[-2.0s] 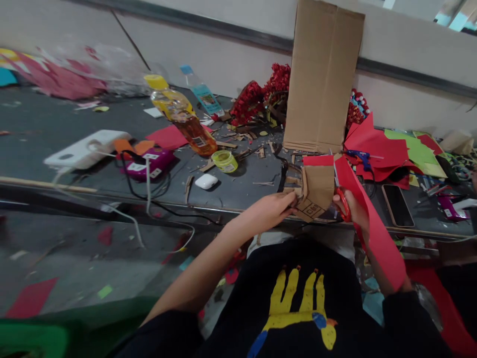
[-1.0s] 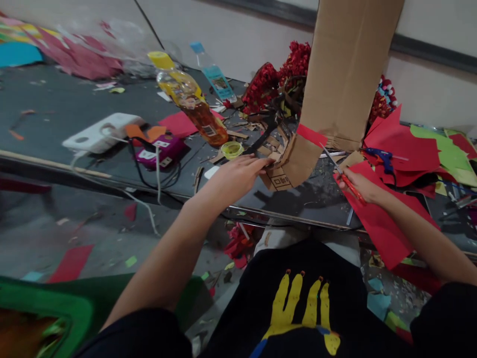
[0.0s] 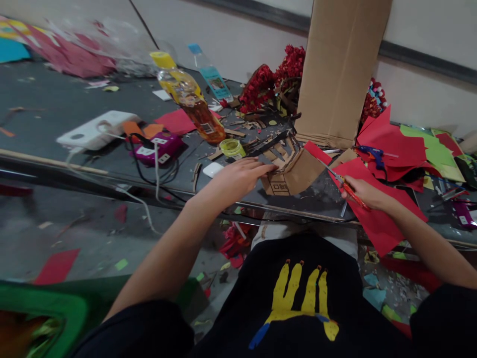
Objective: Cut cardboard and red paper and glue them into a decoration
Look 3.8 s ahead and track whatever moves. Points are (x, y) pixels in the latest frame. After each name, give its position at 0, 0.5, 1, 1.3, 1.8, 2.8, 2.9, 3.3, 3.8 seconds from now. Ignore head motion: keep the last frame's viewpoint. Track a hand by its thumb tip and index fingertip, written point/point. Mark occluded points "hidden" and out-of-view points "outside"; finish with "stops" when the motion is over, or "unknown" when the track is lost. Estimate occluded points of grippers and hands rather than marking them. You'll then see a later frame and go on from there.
cardboard decoration with red paper and black strips: (292, 169) (293, 173) (294, 175) (295, 175) (293, 176) (283, 160) (279, 150) (286, 160) (286, 169)
red and yellow scissors: (344, 184) (342, 185) (340, 184) (339, 185) (338, 186) (350, 175) (354, 176) (358, 184) (333, 182)
left hand: (258, 173)/(275, 167) (259, 175)/(278, 171) (259, 178)/(280, 173) (260, 179)/(280, 174) (260, 180)/(280, 176) (274, 178)/(282, 177) (273, 169)/(286, 173) (272, 161)/(289, 170) (257, 176)/(286, 179)
right hand: (339, 195)/(342, 191) (340, 196)/(342, 193) (339, 196)/(341, 194) (336, 196)/(341, 193) (334, 198)/(338, 194) (345, 182)/(346, 184) (346, 181)/(347, 183) (346, 184)/(346, 190) (328, 189)/(331, 179)

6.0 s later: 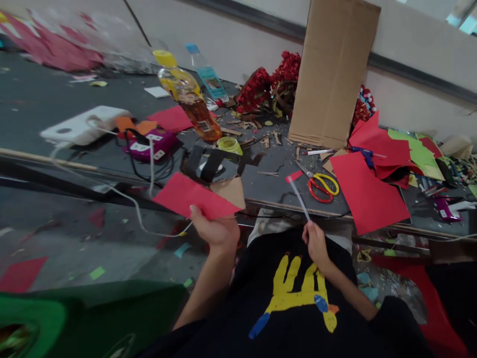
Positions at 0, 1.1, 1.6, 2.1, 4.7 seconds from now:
cardboard decoration with red paper and black strips: (203, 191) (219, 199) (247, 197) (258, 197) (248, 184)
large red paper sheet: (368, 193) (368, 193) (368, 193) (378, 201) (327, 210)
translucent glue stick: (300, 200) (263, 154) (269, 154) stops
left hand: (196, 202)/(217, 192) (250, 201)/(240, 199) (261, 204)/(260, 205) (269, 207)/(260, 205) (278, 204)/(273, 205)
right hand: (311, 219)/(305, 236) (277, 167)/(277, 165) (371, 239)/(362, 240) (368, 224)/(366, 222) (361, 236)/(357, 232)

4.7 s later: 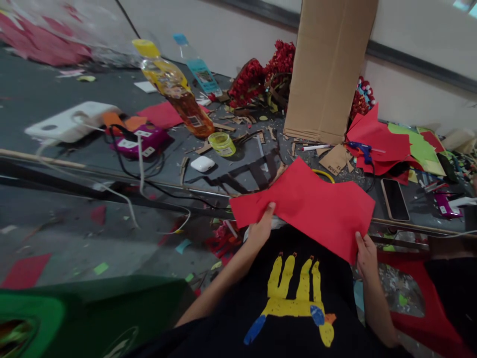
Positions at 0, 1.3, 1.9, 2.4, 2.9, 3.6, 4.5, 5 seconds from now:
red and yellow scissors: (323, 174) hidden (331, 219) (323, 241) (324, 248) (314, 239) stops
large red paper sheet: (317, 207) (241, 149) (304, 141) (303, 173) (303, 178) (307, 182) stops
left hand: (272, 200)/(267, 201) (192, 184)/(186, 188) (274, 196)/(266, 192) (286, 204)/(281, 200) (296, 206)/(300, 212) (299, 207)/(302, 220) (303, 206)/(302, 220) (303, 210)/(303, 223)

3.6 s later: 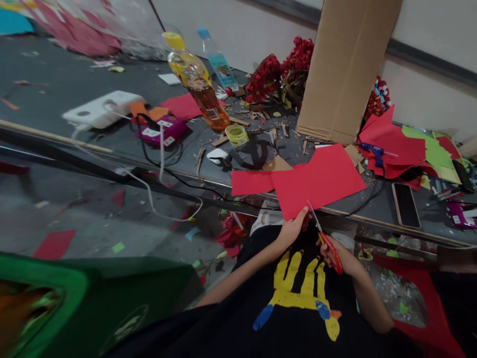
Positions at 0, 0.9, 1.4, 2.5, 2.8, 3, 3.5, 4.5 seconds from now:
red and yellow scissors: (324, 239) (323, 238) (324, 238) (323, 227) (323, 224) (323, 221) (324, 218) (327, 214)
large red paper sheet: (318, 181) (319, 180) (317, 183) (329, 185) (331, 185) (331, 185) (333, 185) (343, 184)
left hand: (308, 205)/(309, 219) (312, 205)/(310, 219) (313, 208)/(311, 221) (317, 211)/(313, 224) (317, 213)/(311, 225) (317, 214)/(309, 226) (317, 214)/(314, 223) (321, 217)/(314, 229)
right hand: (321, 247)/(318, 247) (318, 245)/(318, 247) (319, 241)/(318, 246) (316, 236)/(316, 235) (314, 233)/(315, 230) (314, 231)/(314, 228) (315, 225)/(316, 225) (316, 219)/(320, 223)

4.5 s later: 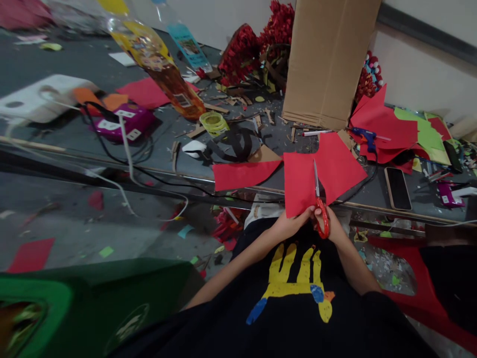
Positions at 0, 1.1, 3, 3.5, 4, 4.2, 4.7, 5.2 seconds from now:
red and yellow scissors: (320, 203) (333, 167) stops
large red paper sheet: (334, 171) (333, 156) stops
small red paper rectangle: (299, 184) (290, 185) (115, 159) (221, 172) (257, 176) (271, 178) (269, 175) (287, 170)
left hand: (314, 206)/(308, 218) (307, 204)/(306, 214) (177, 188)/(211, 172) (217, 184)/(236, 178) unknown
right hand: (309, 209)/(314, 213) (328, 173)/(324, 174) (355, 340)/(354, 283) (325, 276)/(327, 224) (287, 177)/(296, 168) (283, 174)/(287, 172) (268, 163)/(273, 157) (276, 159)/(274, 149)

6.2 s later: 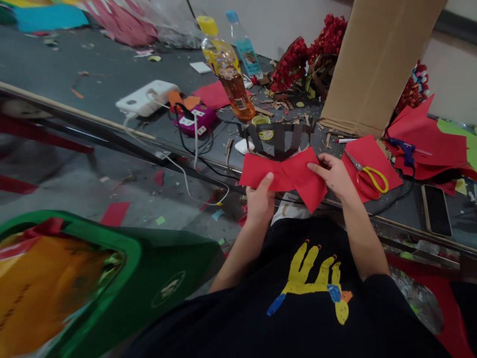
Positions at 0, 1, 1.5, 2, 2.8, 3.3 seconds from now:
cardboard decoration with red paper and black strips: (276, 164) (304, 173) (312, 170) (318, 167) (310, 165) (308, 163)
small red paper rectangle: (307, 180) (333, 201) (336, 198) (344, 197) (334, 203) (322, 205)
left hand: (271, 171)/(264, 167) (314, 185)/(296, 177) (320, 181)/(307, 174) (323, 176)/(311, 172) (313, 175)/(306, 172) (317, 181)/(310, 179)
right hand: (306, 164)/(312, 167) (343, 178)/(341, 186) (349, 177)/(347, 182) (360, 175)/(356, 182) (344, 183)/(342, 187) (358, 175)/(356, 173)

